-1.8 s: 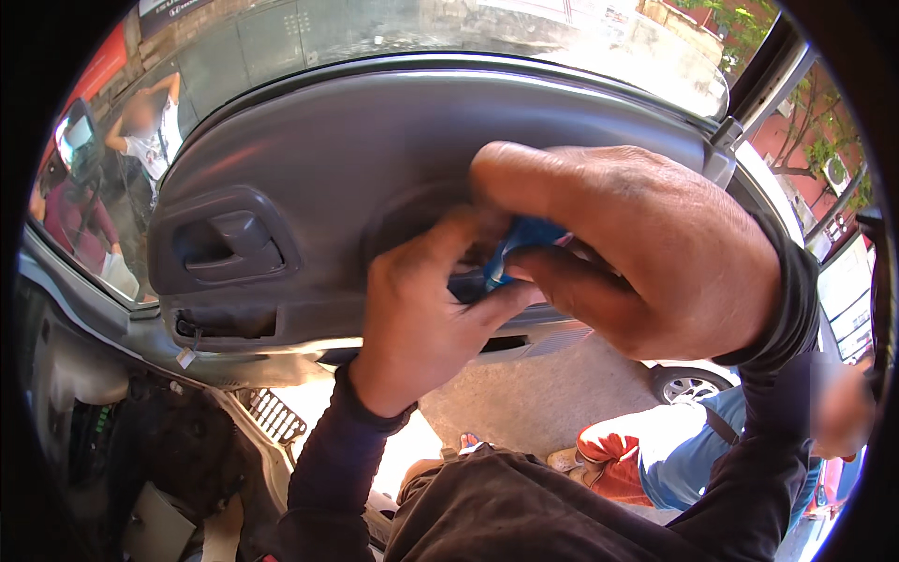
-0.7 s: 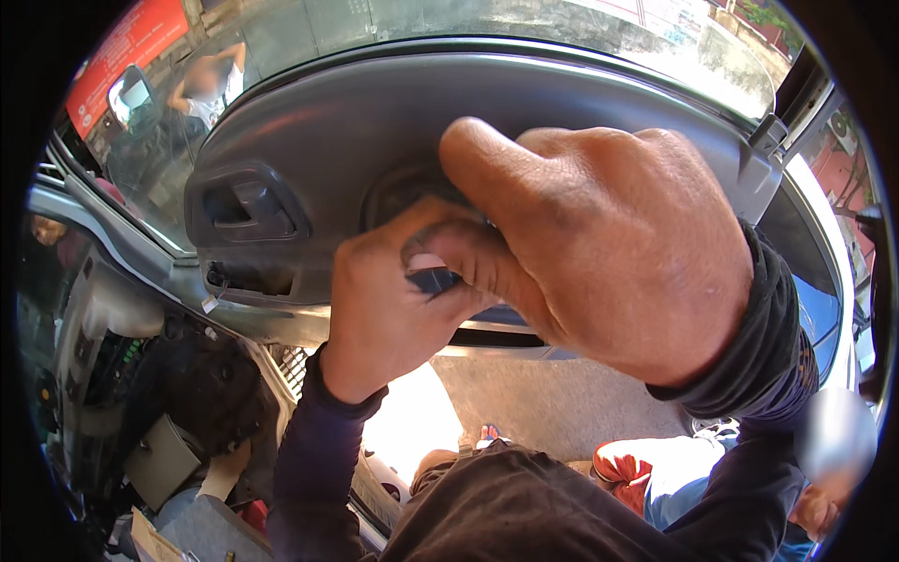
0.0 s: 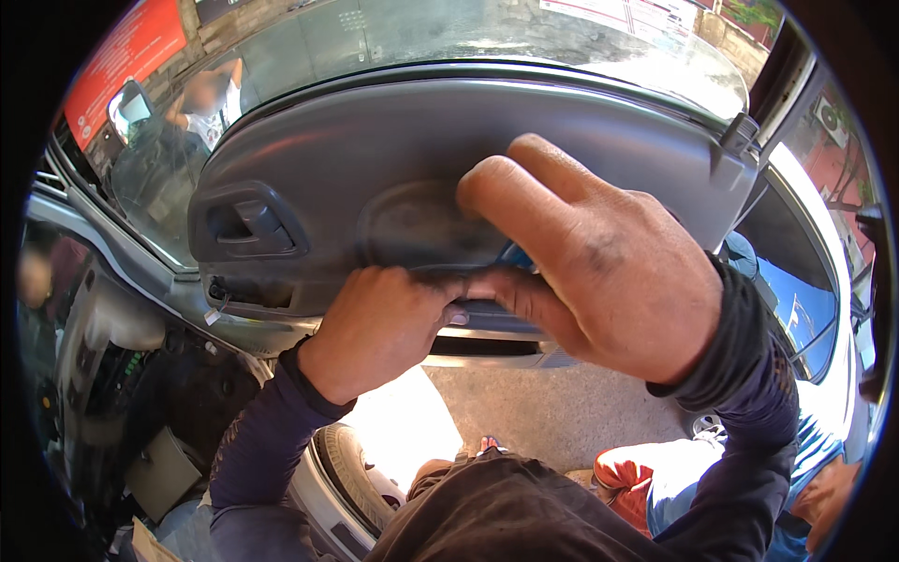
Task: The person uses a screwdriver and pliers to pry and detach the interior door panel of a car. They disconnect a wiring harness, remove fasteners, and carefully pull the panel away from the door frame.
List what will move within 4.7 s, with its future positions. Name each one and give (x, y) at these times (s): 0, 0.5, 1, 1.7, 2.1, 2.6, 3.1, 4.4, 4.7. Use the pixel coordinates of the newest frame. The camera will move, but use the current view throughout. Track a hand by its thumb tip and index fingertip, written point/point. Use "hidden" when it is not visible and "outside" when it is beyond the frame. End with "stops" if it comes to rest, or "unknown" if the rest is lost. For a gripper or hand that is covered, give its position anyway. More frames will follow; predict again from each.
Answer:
blue-handled screwdriver: (515, 254) (687, 268) (557, 444) (347, 419) (346, 424) (372, 425) (377, 443) (396, 436) (373, 428)
gray plastic door pull cup: (457, 280) (497, 274) (311, 367) (165, 441) outside outside outside stops
left hand: (454, 314)/(450, 298) (455, 296)/(467, 274) (289, 408)/(278, 389) (158, 464)/(161, 464) outside outside outside outside (268, 552)/(285, 543)
right hand: (518, 286)/(499, 227) (776, 266)/(773, 189) (560, 429)/(560, 387) (341, 412)/(331, 403) (338, 420)/(330, 414) (362, 419)/(349, 414) (369, 440)/(359, 436) (397, 451)/(387, 436) (422, 442)/(416, 427)

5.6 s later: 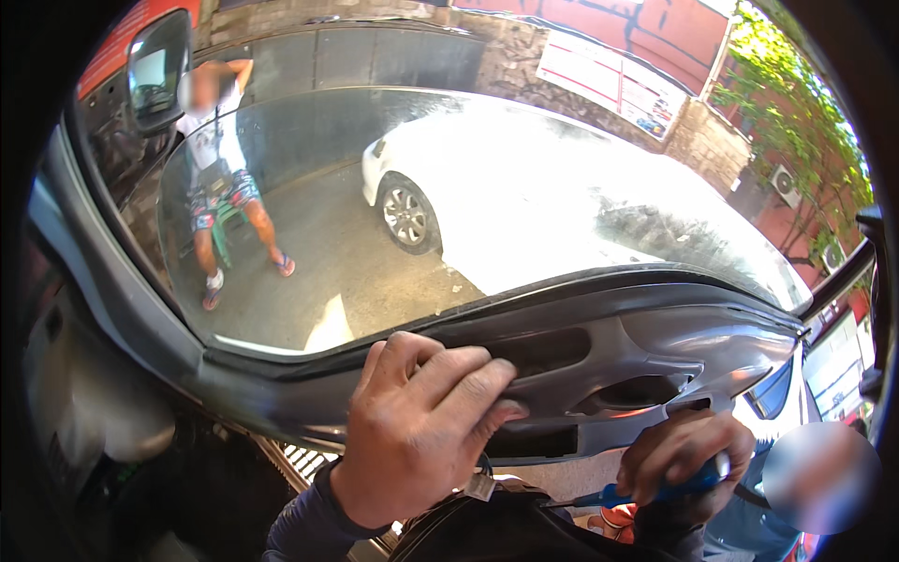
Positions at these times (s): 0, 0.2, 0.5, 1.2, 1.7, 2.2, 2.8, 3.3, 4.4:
blue-handled screwdriver: (639, 489) (688, 473) (664, 263) (457, 236) (457, 204) (451, 332) (397, 296) (459, 352) hidden
gray door latch handle with bezel: (531, 357) (547, 360) (563, 383) (531, 391) (530, 378) (598, 389) (586, 385) (561, 386) hidden
left hand: (512, 406)/(503, 367) (523, 405)/(511, 372) (496, 425)/(485, 383) (453, 417)/(460, 402) (456, 412)/(460, 390) (569, 411)/(564, 368) (550, 415)/(543, 386) (548, 379)/(542, 342) (524, 359)/(515, 362)
right hand: (681, 529)/(671, 477) (821, 464)/(818, 424) unknown

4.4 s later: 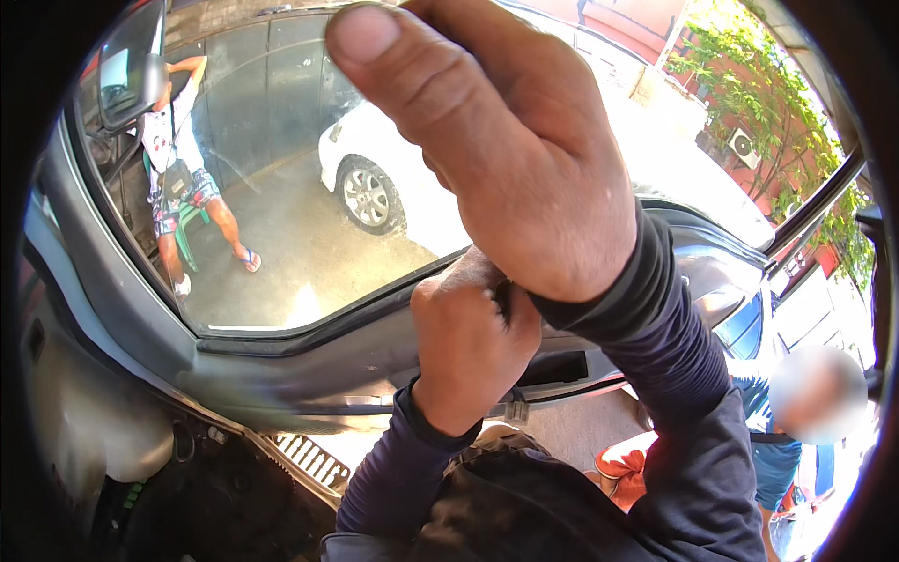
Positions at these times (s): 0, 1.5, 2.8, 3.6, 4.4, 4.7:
blue-handled screwdriver: hidden (484, 174) hidden (572, 202) (515, 179) (518, 185)
left hand: (521, 277)/(514, 281) (542, 260)/(527, 260) (575, 267)/(556, 237) (574, 248)/(557, 237) (551, 246)/(536, 247) (556, 244)/(533, 254)
right hand: (404, 67)/(382, 107) (416, 14)/(376, 114) unknown

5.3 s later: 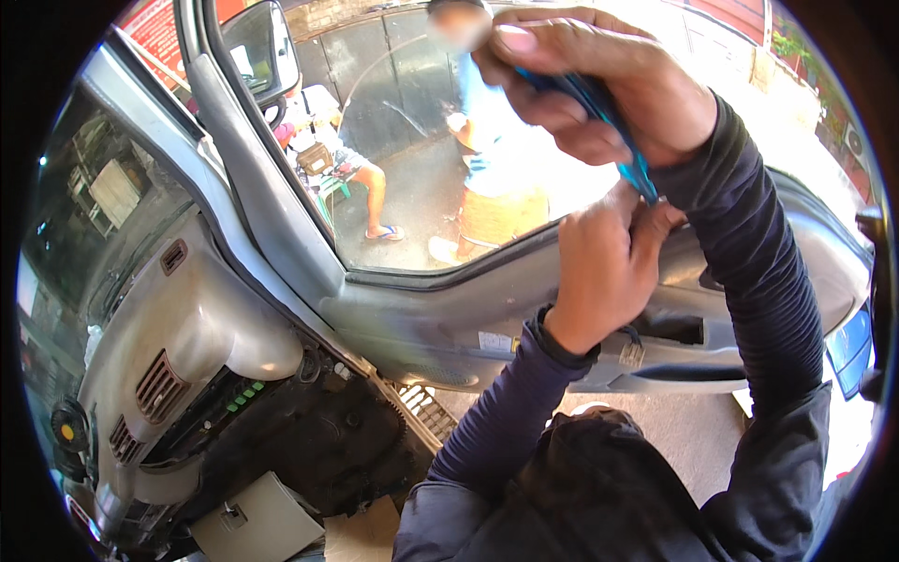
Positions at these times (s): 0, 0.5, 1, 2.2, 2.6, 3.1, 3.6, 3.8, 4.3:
blue-handled screwdriver: (614, 138) (612, 131) (698, 155) (678, 125) (675, 128) (687, 177) (689, 158) (693, 149) (669, 151)
gray door latch handle with bezel: (670, 253) hidden hidden hidden hidden (705, 274) (715, 262) (718, 267) (718, 274)
left hand: (666, 202)/(651, 204) (678, 206)/(671, 213) (713, 214)/(700, 193) (698, 175)/(677, 161) (723, 226)/(700, 219) (726, 256)/(676, 221) (731, 252)/(691, 229) (712, 251)/(700, 214) (717, 276)/(699, 237)
right hand: (518, 21)/(524, 85) (554, 20)/(513, 92) (640, 24)/(633, 50) (600, 28)/(613, 44) (623, 75)/(619, 51) (613, 121)/(619, 80) (671, 106)/(641, 76) (661, 99)/(627, 70) (684, 104)/(635, 82)

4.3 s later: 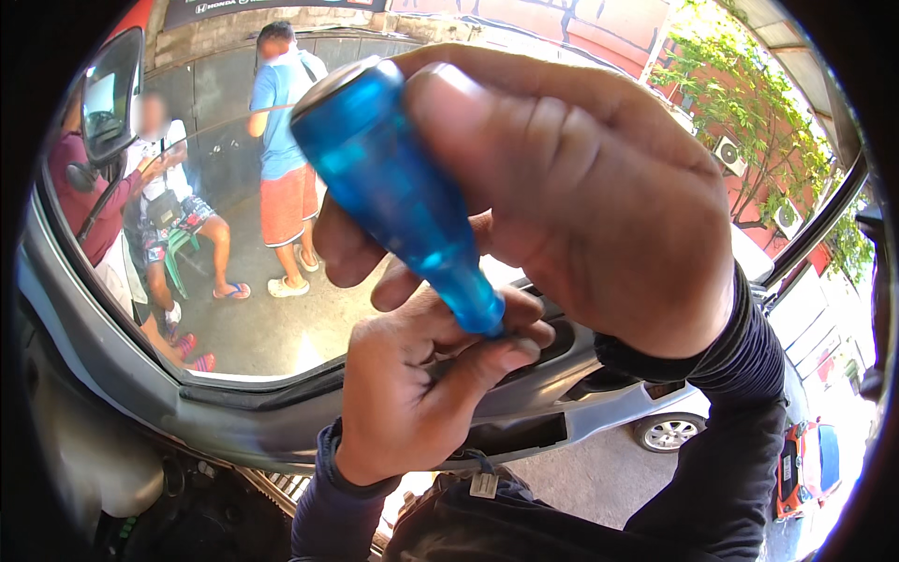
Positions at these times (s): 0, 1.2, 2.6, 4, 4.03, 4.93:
blue-handled screwdriver: (424, 232) (675, 206) (578, 197) (263, 251) (272, 237) (355, 244)
gray door latch handle with bezel: (545, 351) (537, 360) (492, 376) hidden hidden hidden
left hand: (543, 357)/(516, 306) (514, 407)/(505, 379) (476, 431)/(420, 372) (502, 363)/(488, 333) (507, 366)/(495, 328) (496, 342)/(465, 280)
right hand: (428, 144)/(392, 113) (752, 68)/(651, 6) (670, 13)/outside (231, 419)/(240, 221) (234, 379)/(237, 235) (309, 311)/(289, 239)

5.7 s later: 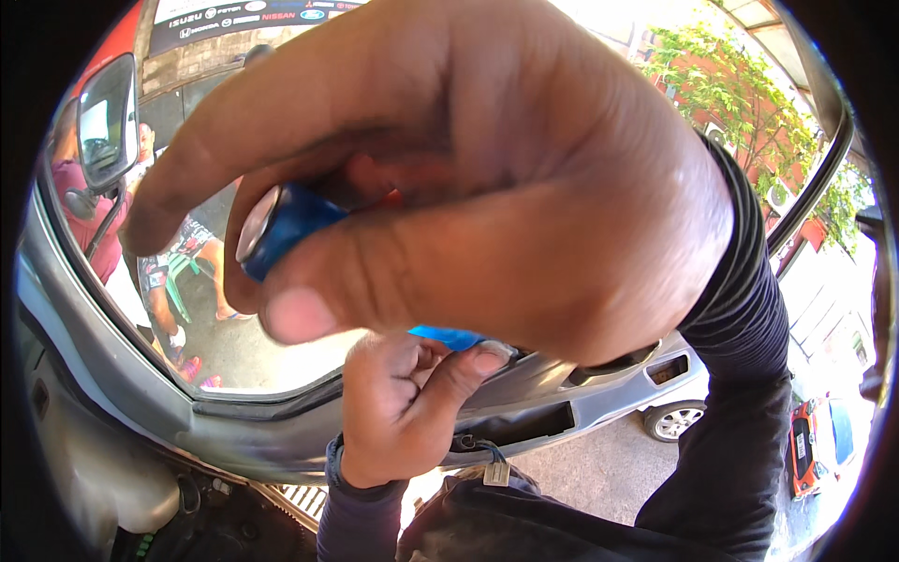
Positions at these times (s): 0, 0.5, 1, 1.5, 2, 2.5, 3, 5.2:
blue-handled screwdriver: (330, 253) (386, 216) (413, 231) (727, 221) (788, 289) (736, 249) (729, 241) hidden
gray door latch handle with bezel: hidden (534, 338) (537, 338) (538, 350) (546, 352) (521, 336) (514, 337) (526, 304)
left hand: (513, 352)/(487, 297) (522, 354)/(500, 309) (509, 334)/(499, 279) (523, 417)/(495, 374) (529, 389)/(517, 358) (527, 377)/(501, 357) (514, 369)/(494, 348) (515, 350)/(489, 320)
right hand: (299, 280)/(272, 233) (319, 325)/(218, 229) (379, 212)/(340, 92) unknown

